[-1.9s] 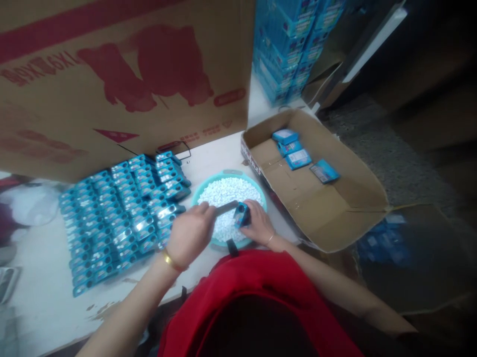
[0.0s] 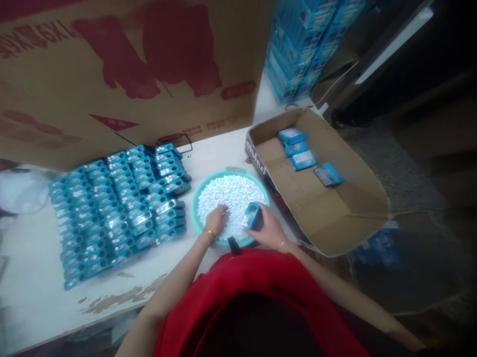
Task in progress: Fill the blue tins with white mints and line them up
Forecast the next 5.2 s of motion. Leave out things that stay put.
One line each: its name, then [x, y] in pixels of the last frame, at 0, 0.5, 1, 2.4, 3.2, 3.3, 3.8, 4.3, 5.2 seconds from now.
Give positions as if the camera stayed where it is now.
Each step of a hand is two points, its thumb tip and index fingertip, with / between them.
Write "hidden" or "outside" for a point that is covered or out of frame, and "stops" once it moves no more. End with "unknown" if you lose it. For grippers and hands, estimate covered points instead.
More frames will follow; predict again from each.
narrow metal scoop: [226, 210] [228, 215] [221, 203] [223, 201] [223, 218] [226, 216] [232, 211] [244, 205] [184, 181]
blue mint tin: [253, 216] [246, 213] [248, 212] [247, 214] [250, 214] [247, 214] [245, 212] [240, 218] hidden
left hand: [228, 214]/[228, 210] [218, 221]/[219, 216] [211, 214]/[210, 213] [212, 213]/[211, 213] [214, 223]/[214, 217] [216, 224]/[216, 218] [223, 220]/[221, 219] [237, 222]/[234, 214] [186, 190]/[179, 185]
right hand: [246, 228]/[255, 202] [245, 224]/[249, 200] [247, 224]/[251, 200] [241, 226]/[250, 201] [243, 225]/[252, 201] [243, 224]/[249, 200] [235, 227]/[249, 201] [232, 226]/[239, 205] [287, 165]/[307, 156]

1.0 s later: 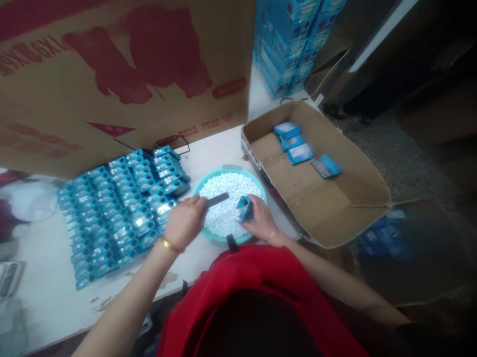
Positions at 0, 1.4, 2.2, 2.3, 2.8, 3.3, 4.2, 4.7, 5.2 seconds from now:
narrow metal scoop: [216, 200] [218, 199] [220, 215] [222, 213] [225, 207] [240, 201] [182, 182] [211, 212] [224, 202]
blue mint tin: [244, 208] [243, 210] [246, 210] [243, 210] [241, 209] [236, 214] hidden hidden hidden
blue mint tin: [300, 153] [300, 153] [300, 153] [300, 153] [300, 153] [300, 153] [292, 152] [300, 175] [243, 237]
left hand: [206, 211]/[206, 211] [207, 211]/[207, 210] [211, 220]/[211, 215] [212, 220]/[213, 215] [216, 216]/[215, 215] [233, 219]/[230, 211] [184, 190]/[178, 186] [208, 220]/[204, 215] [230, 220]/[234, 218]
right hand: [243, 220]/[246, 196] [238, 222]/[245, 197] [240, 221]/[248, 197] [240, 220]/[244, 197] [232, 224]/[244, 198] [229, 223]/[235, 202] [284, 161]/[303, 150] [319, 178]/[285, 170] [248, 272]/[245, 208]

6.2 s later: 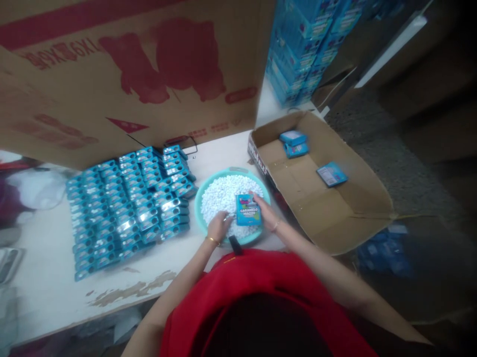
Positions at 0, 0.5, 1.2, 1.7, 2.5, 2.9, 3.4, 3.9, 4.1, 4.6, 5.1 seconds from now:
narrow metal scoop: [230, 217] [225, 211] [234, 211] [228, 208] [234, 207] [233, 204] [229, 210] [228, 210] [232, 209] [209, 206] [235, 206]
blue mint tin: [248, 209] [256, 204] [244, 209] [261, 200] [247, 205] [248, 208] [260, 199] [249, 205] [245, 206] [257, 200] [264, 200]
left hand: [230, 218]/[230, 215] [216, 217]/[218, 209] [228, 216]/[224, 215] [228, 212]/[229, 210] [228, 212]/[226, 212] [223, 212]/[224, 211] [231, 213]/[232, 211] [218, 216]/[221, 211] [225, 214]/[223, 211] [204, 210]/[203, 209] [228, 212]/[228, 209]
right hand: [254, 194]/[246, 194] [259, 213]/[260, 200] [248, 217]/[245, 204] [262, 209]/[265, 198] [251, 215]/[248, 201] [249, 215]/[248, 202] [262, 208]/[265, 198] [252, 214]/[252, 202] [249, 215]/[246, 203] [259, 211]/[262, 199] [265, 209]/[269, 198]

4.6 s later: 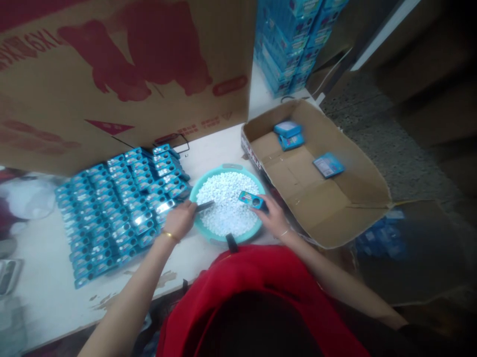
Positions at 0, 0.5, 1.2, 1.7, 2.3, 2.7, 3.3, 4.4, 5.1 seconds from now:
narrow metal scoop: [203, 206] [231, 205] [232, 209] [212, 210] [232, 208] [226, 209] [229, 206] [177, 190] [216, 223]
blue mint tin: [251, 199] [259, 198] [239, 207] [253, 198] [261, 195] [245, 204] [238, 211] hidden hidden
blue mint tin: [328, 166] [328, 166] [328, 166] [328, 166] [328, 166] [328, 166] [328, 166] [322, 159] [295, 197]
left hand: [198, 211]/[197, 211] [224, 211]/[223, 208] [222, 215]/[219, 215] [208, 215]/[207, 214] [225, 213]/[225, 210] [215, 216]/[217, 212] [224, 223]/[221, 208] [181, 197]/[171, 190] [211, 231]/[213, 228]
right hand: [254, 210]/[256, 197] [260, 208]/[264, 195] [244, 214]/[240, 201] [256, 208]/[259, 195] [261, 205]/[265, 192] [250, 213]/[248, 200] [241, 221]/[240, 207] [321, 162]/[332, 152] [305, 191]/[284, 183]

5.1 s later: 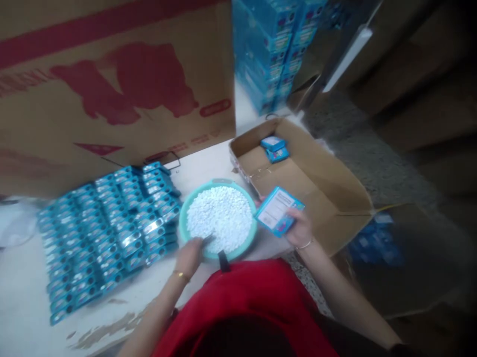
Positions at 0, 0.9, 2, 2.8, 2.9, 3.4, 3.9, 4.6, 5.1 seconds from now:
narrow metal scoop: [207, 240] [215, 225] [210, 220] [217, 227] [218, 226] [207, 225] [215, 226] [220, 222] [215, 222]
blue mint tin: [279, 211] [244, 226] [244, 223] [229, 229] [228, 230] [241, 223] [238, 226] [232, 226] [236, 226]
left hand: [202, 249]/[204, 246] [206, 236]/[206, 228] [207, 226]/[209, 224] [206, 236]/[206, 234] [207, 235]/[207, 236] [202, 230]/[204, 229] [206, 231]/[206, 225] [206, 231]/[210, 231] [216, 228]/[217, 223]
right hand: [286, 206]/[268, 198] [238, 237]/[247, 210] [236, 236]/[250, 208] [226, 235]/[230, 214] [227, 236]/[230, 215] [233, 235]/[244, 209] [232, 237]/[243, 211] [225, 235]/[233, 212] [230, 242]/[238, 215]

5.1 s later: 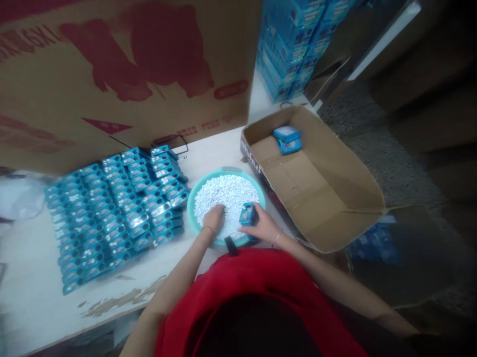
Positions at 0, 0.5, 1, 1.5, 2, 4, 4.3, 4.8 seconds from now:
narrow metal scoop: [223, 209] [221, 214] [233, 211] [224, 206] [225, 212] [183, 205] [183, 203] [223, 212]
blue mint tin: [248, 214] [247, 212] [239, 215] [251, 213] [246, 212] hidden hidden hidden
small stack of blue tins: [288, 140] [288, 140] [288, 140] [288, 140] [288, 140] [288, 140] [288, 140] [294, 153]
left hand: [223, 215]/[225, 211] [213, 218]/[214, 212] [220, 218]/[224, 219] [221, 210]/[224, 207] [215, 218]/[215, 211] [176, 215]/[175, 209] [183, 212]/[179, 206] [218, 221]/[217, 216]
right hand: [240, 230]/[249, 203] [238, 226]/[250, 200] [233, 225]/[241, 201] [240, 225]/[254, 199] [237, 224]/[249, 199] [265, 229]/[269, 234] [281, 152]/[287, 154] [277, 159]/[287, 146]

